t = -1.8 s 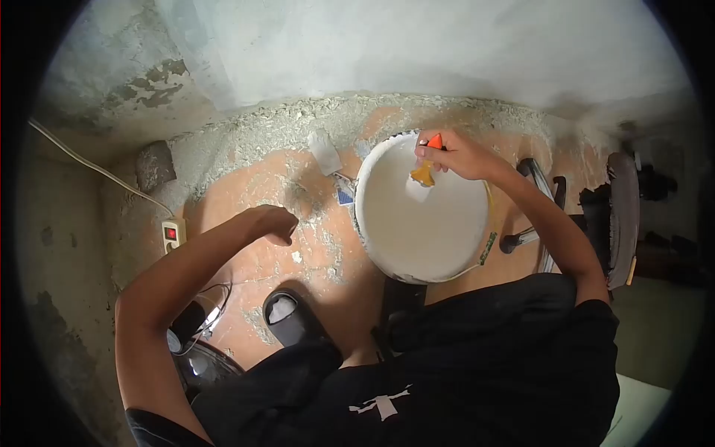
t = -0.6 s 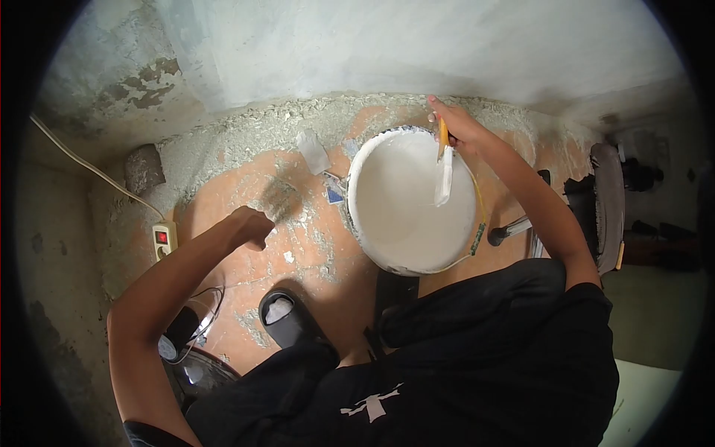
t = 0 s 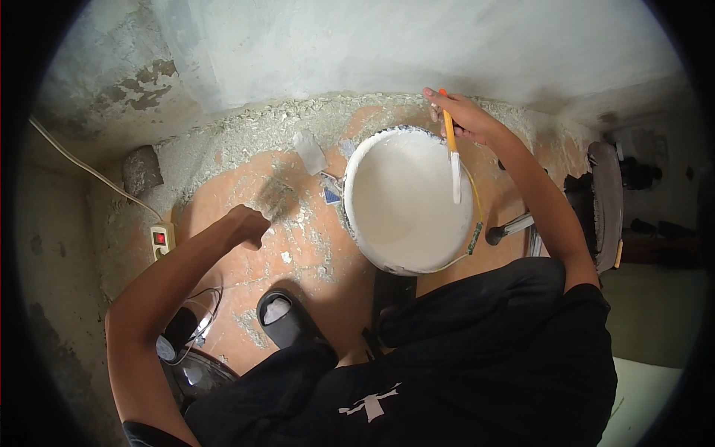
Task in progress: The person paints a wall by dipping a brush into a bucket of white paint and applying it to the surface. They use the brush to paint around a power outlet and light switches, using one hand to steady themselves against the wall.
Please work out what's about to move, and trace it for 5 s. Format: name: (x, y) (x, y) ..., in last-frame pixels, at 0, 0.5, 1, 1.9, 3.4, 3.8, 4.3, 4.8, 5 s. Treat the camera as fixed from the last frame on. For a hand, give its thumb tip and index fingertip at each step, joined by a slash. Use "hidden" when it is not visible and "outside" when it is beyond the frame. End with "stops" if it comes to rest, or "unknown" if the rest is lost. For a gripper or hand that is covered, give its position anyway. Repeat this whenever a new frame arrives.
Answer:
paintbrush with yellow and orange handle: (452, 148) (434, 158) (430, 158) (423, 168) stops
white paint bucket: (409, 201) (409, 201) (410, 201) (363, 204) (362, 205) (370, 193) stops
left hand: (252, 246)/(254, 235) (251, 246)/(254, 234) (349, 220)/(353, 212) (284, 168)/(292, 182) (285, 210)/(296, 200) (301, 177)/(304, 175) (303, 178)/(311, 176) (264, 132)/(317, 176) (246, 128)/(306, 175)
right hand: (427, 86)/(439, 114) (408, 106)/(436, 121) (406, 107)/(436, 126) (435, 147)/(428, 149) (446, 157)/(447, 160) stops

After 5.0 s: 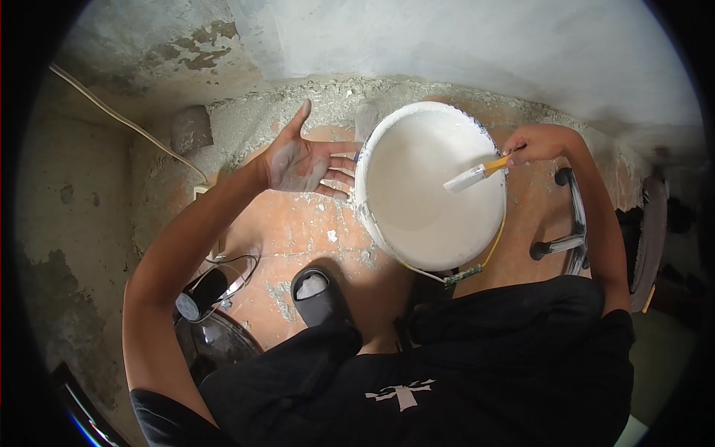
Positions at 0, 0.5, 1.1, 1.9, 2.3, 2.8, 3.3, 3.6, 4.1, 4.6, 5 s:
paintbrush with yellow and orange handle: (489, 168) (486, 164) (490, 167) (511, 168) (516, 160) (431, 50) (263, 10) (246, 15) (251, 50) (262, 58) outside
left hand: (312, 100)/(370, 158) (370, 224)/(367, 149) (297, 135)/(350, 164) (342, 168)/(328, 178) (340, 154)/(346, 174) (325, 143)/(325, 157) (336, 146)/(337, 157) (332, 156)/(332, 161) (329, 154)/(336, 153) (331, 166)/(332, 168) (331, 169)/(326, 171)
right hand: (510, 166)/(512, 166) (508, 163)/(510, 164) (505, 159)/(515, 163) (524, 163)/(528, 165) (532, 163)/(528, 156) (450, 61)/(444, 57) (267, 35)/(267, 40) (244, 39)/(245, 47) (251, 70)/(249, 79) (267, 80)/(264, 90) (253, 22)/(250, 35)

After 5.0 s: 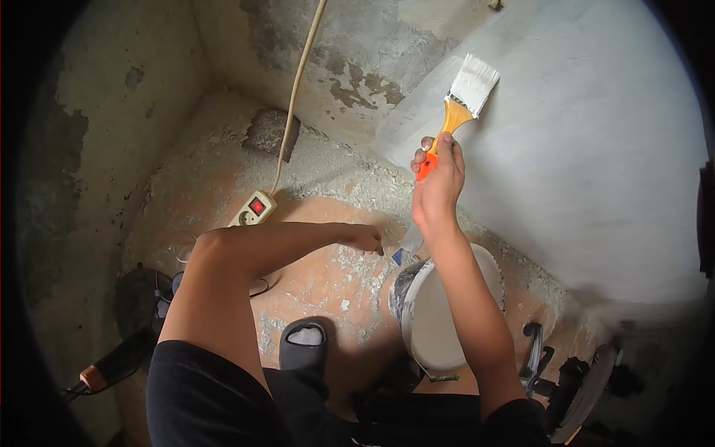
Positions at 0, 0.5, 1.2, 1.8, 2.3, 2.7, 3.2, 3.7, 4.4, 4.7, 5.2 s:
paintbrush with yellow and orange handle: (456, 114) (392, 152) (427, 152) (412, 153) (435, 161) (430, 144) (394, 151) (426, 118) (542, 51) (633, 18) hidden
left hand: (383, 255)/(373, 252) (380, 259)/(377, 255) (372, 270)/(365, 266) (364, 273)/(359, 269) (363, 276)/(355, 269) (356, 279)/(351, 273) (361, 277)/(354, 274) (359, 278)/(354, 273) (357, 286)/(350, 276) (357, 284)/(356, 275) (361, 281)/(357, 272)
right hand: (447, 134)/(436, 139) (386, 165)/(378, 171) (422, 167)/(411, 178) (414, 166)/(410, 179) (455, 174)/(464, 168) (454, 151)/(465, 141) (406, 153)/(410, 142) (436, 128)/(441, 117) (558, 63)/(567, 60) unknown

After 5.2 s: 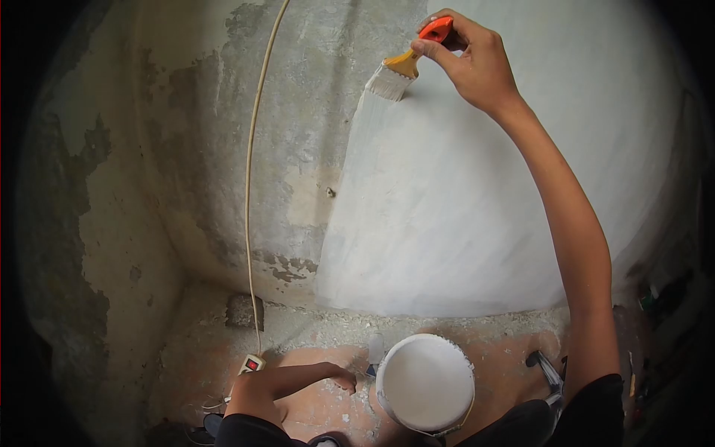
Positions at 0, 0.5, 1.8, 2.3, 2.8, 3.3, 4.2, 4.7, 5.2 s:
paintbrush with yellow and orange handle: (403, 64) (429, 37) (409, 57) (405, 24) outside outside hidden outside (397, 82)
left hand: (349, 396)/(345, 392) (347, 385)/(341, 381) (336, 42)/(330, 24) (332, 49)/(328, 31) (331, 49)/(326, 34) (331, 51)/(327, 38) stops
right hand: (419, 42)/(427, 39) (451, 3)/(462, 11) (418, 95)/(425, 98) (420, 32)/(434, 24) unknown

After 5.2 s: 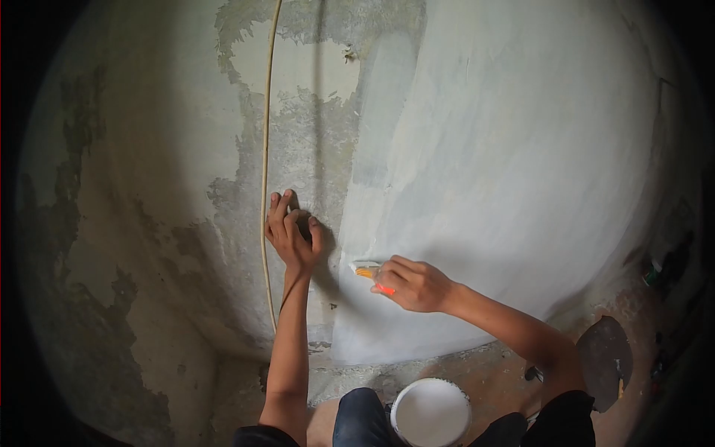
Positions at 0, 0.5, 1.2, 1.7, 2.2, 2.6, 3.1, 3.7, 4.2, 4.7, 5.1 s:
paintbrush with yellow and orange handle: (366, 273) (421, 51) (395, 131) (403, 88) outside (397, 121) (394, 150) (396, 58) outside outside hidden
right hand: (378, 291)/(386, 282) (440, 28)/(457, 24) (397, 174)/(409, 170) (416, 64)/(428, 58) (437, 30)/(454, 20) (403, 166)/(414, 172) (413, 126)/(424, 121) (399, 16)/(407, 12) outside outside (430, 26)/(445, 21)

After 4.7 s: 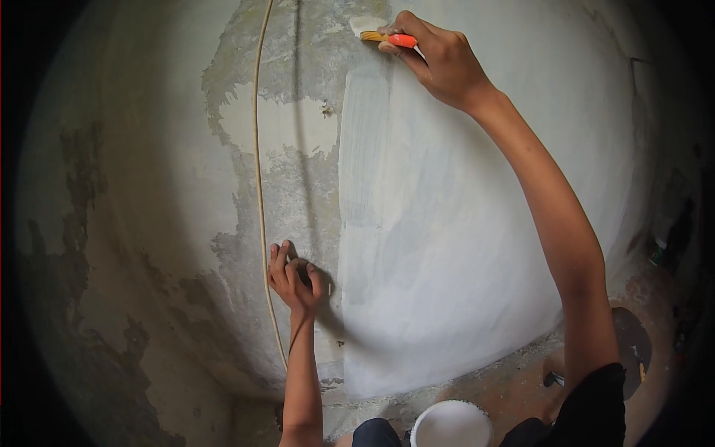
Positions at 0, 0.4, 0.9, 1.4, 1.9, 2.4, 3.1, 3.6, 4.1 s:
paintbrush with yellow and orange handle: (374, 36) hidden hidden hidden (394, 131) (416, 44) (387, 147) (406, 87) (408, 110)
right hand: (383, 48)/(397, 32) (392, 78)/(404, 70) (389, 173)/(394, 164) (407, 172)/(415, 167) (406, 106)/(418, 100) (427, 21)/(442, 18) (393, 174)/(398, 175) (414, 59)/(421, 57) (414, 137)/(420, 130)

